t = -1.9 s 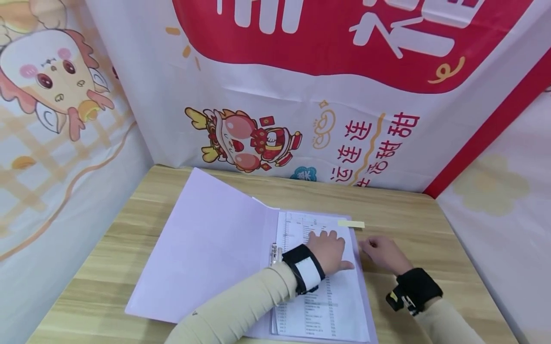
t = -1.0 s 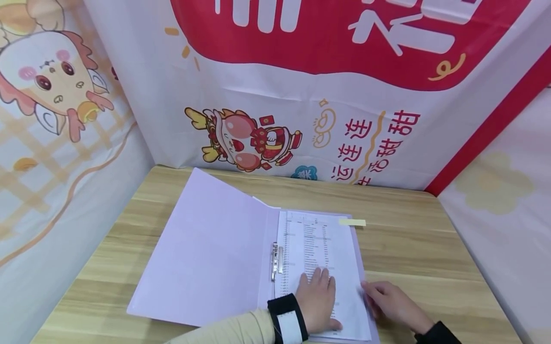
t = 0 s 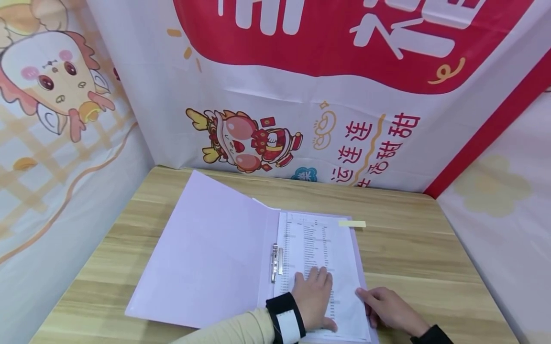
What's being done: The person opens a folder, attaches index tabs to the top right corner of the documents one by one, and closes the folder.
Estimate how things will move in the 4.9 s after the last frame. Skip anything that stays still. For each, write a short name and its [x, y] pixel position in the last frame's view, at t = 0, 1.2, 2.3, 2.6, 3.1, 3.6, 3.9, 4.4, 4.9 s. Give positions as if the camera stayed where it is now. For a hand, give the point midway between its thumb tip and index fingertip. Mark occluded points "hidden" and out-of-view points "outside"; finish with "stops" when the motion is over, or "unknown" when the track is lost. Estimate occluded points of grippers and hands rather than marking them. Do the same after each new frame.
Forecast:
printed sheet with yellow tab: [320, 274] [321, 271] [312, 257] [290, 259] [255, 258] [250, 261] stops
left hand: [331, 300] [337, 316] [301, 303] [275, 317] [248, 312] [223, 287] [221, 290] [243, 305] [252, 306]
right hand: [357, 302] [356, 294] [325, 259] [300, 251] [268, 255] [261, 261] [259, 263] [259, 262] [272, 257]

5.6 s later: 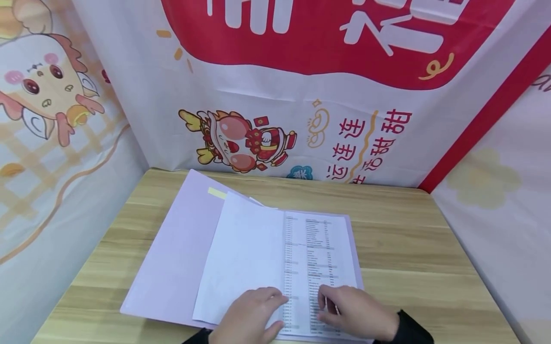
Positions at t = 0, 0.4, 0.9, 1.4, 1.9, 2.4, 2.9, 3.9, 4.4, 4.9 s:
pad of yellow index tabs: hidden hidden hidden hidden hidden hidden [318, 326] [320, 282] [317, 278] [316, 277]
left hand: [283, 312] [292, 322] [289, 325] [289, 326] [289, 325] [289, 325] [292, 320] [301, 276] [299, 273] [299, 272]
right hand: [313, 314] [318, 343] outside outside outside outside [329, 331] [331, 289] [325, 284] [322, 278]

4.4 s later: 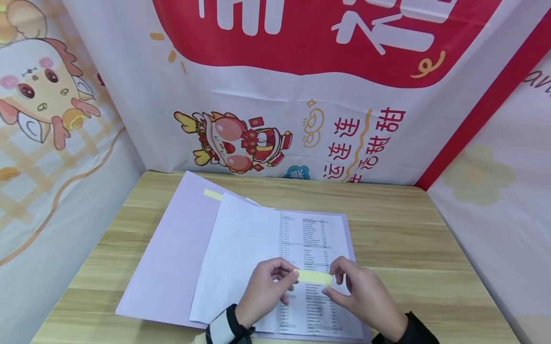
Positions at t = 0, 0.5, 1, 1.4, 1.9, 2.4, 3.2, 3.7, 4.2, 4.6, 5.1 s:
left hand: [295, 272] [295, 271] [295, 271] [295, 271] [296, 271] [303, 272] [307, 277] stops
right hand: [322, 282] [319, 276] [321, 277] [320, 276] [321, 276] [320, 274] [318, 276] [318, 273] [315, 279] [317, 276] [317, 270]

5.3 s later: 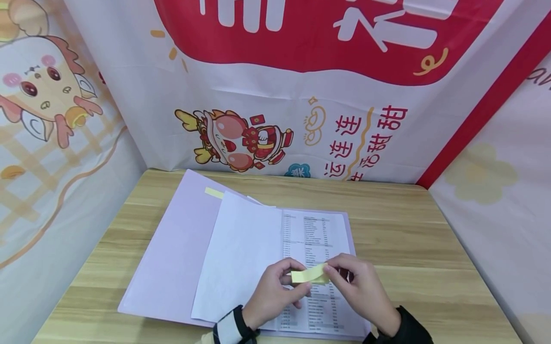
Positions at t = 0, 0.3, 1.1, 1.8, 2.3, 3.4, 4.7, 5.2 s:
pad of yellow index tabs: [309, 279] [310, 279] [305, 275] [300, 272] [301, 273] [302, 274] [308, 294] [321, 334]
single yellow index tab: [313, 272] [312, 272] [314, 269] [314, 269] [315, 269] [322, 269] [335, 260] [331, 263]
left hand: [307, 276] [307, 276] [308, 279] [302, 272] [299, 276] [299, 278] [309, 297] [321, 337]
right hand: [318, 268] [317, 266] [316, 267] [321, 268] [324, 268] [333, 268] [346, 261] [342, 263]

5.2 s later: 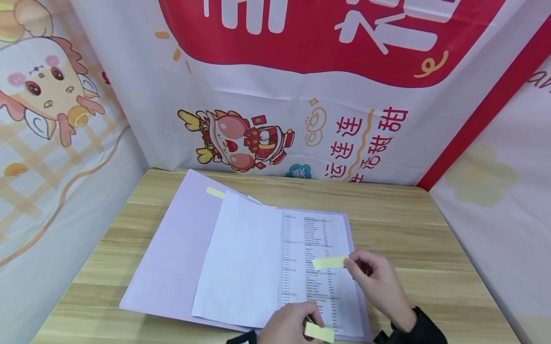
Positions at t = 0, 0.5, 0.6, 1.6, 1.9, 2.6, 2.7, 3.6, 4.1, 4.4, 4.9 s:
single yellow index tab: [331, 263] [329, 264] [329, 265] [329, 264] [335, 255] [365, 220] [364, 218] [350, 218] stops
left hand: [320, 336] outside outside outside [329, 335] [323, 224] [324, 218] [326, 229] [329, 227] stops
right hand: [341, 263] [340, 264] [339, 264] [339, 263] [346, 254] [369, 223] [368, 221] [355, 221] stops

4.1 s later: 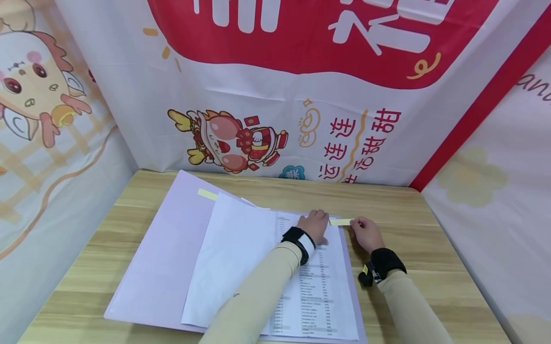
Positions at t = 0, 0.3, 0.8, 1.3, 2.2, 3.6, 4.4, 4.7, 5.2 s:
right hand: [347, 224] [347, 224] [347, 224] [347, 225] [347, 224] [339, 227] [339, 225] [334, 227] [333, 226]

